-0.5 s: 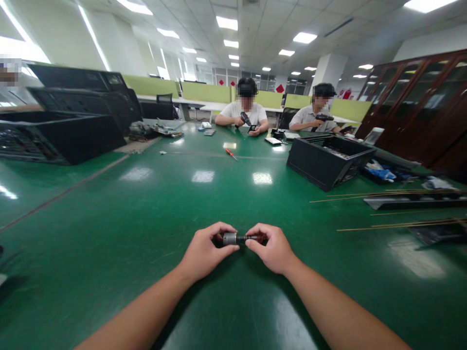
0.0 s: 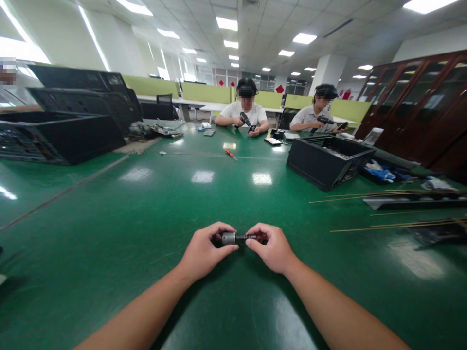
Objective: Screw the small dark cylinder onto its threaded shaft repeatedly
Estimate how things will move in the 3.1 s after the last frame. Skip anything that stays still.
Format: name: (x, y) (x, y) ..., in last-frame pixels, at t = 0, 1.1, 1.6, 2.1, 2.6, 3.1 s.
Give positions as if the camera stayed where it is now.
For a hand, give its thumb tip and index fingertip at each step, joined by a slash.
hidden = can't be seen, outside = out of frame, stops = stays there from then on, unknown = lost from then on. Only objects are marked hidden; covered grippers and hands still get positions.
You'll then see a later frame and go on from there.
right hand: (248, 241)/(246, 239) (249, 239)/(249, 238) (251, 239)/(250, 237) (252, 238)/(252, 237) stops

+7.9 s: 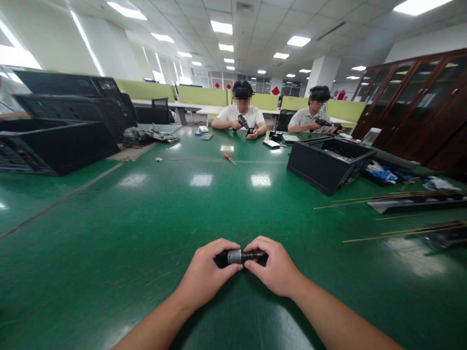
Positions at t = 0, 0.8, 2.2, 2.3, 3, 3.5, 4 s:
right hand: (248, 264)/(243, 256) (248, 263)/(245, 258) (249, 260)/(248, 257) (249, 261)/(249, 257) (250, 258)/(250, 255) (251, 256)/(251, 254) (252, 254)/(252, 252)

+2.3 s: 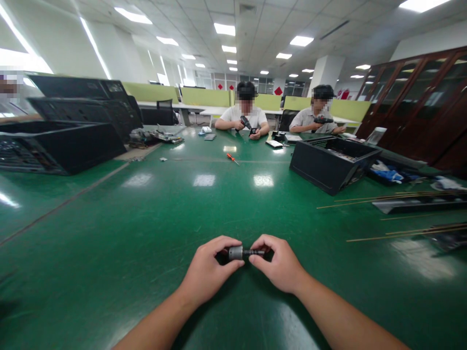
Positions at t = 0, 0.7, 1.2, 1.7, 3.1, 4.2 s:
grey metal cylinder with dark threaded shaft: (236, 253) (235, 252) (233, 249) (233, 249) (224, 239) (65, 340)
small dark ribbed cylinder: (253, 252) (256, 251) (257, 249) (258, 248) (282, 229) (263, 235)
left hand: (241, 260)/(242, 248) (240, 259)/(240, 245) (238, 256)/(239, 243) (238, 256)/(238, 242) (234, 238)/(228, 226) (207, 273)/(204, 255)
right hand: (253, 259)/(252, 256) (253, 256)/(253, 253) (254, 254)/(254, 253) (255, 252)/(255, 251) (283, 218)/(278, 235) (264, 222)/(260, 240)

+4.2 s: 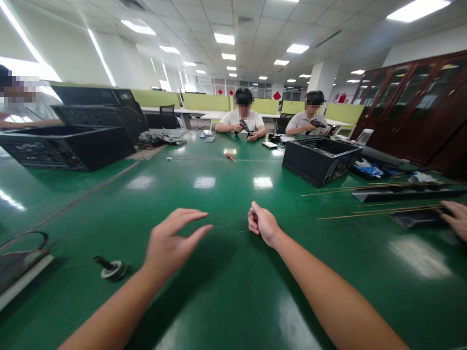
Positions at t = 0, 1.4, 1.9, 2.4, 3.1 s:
grey metal cylinder with dark threaded shaft: (112, 269) (112, 269) (144, 241) (170, 219) (233, 221)
right hand: (252, 202)/(250, 218) (251, 202)/(240, 216) (251, 203)/(240, 216) (248, 213)/(245, 209) (249, 228)/(244, 216)

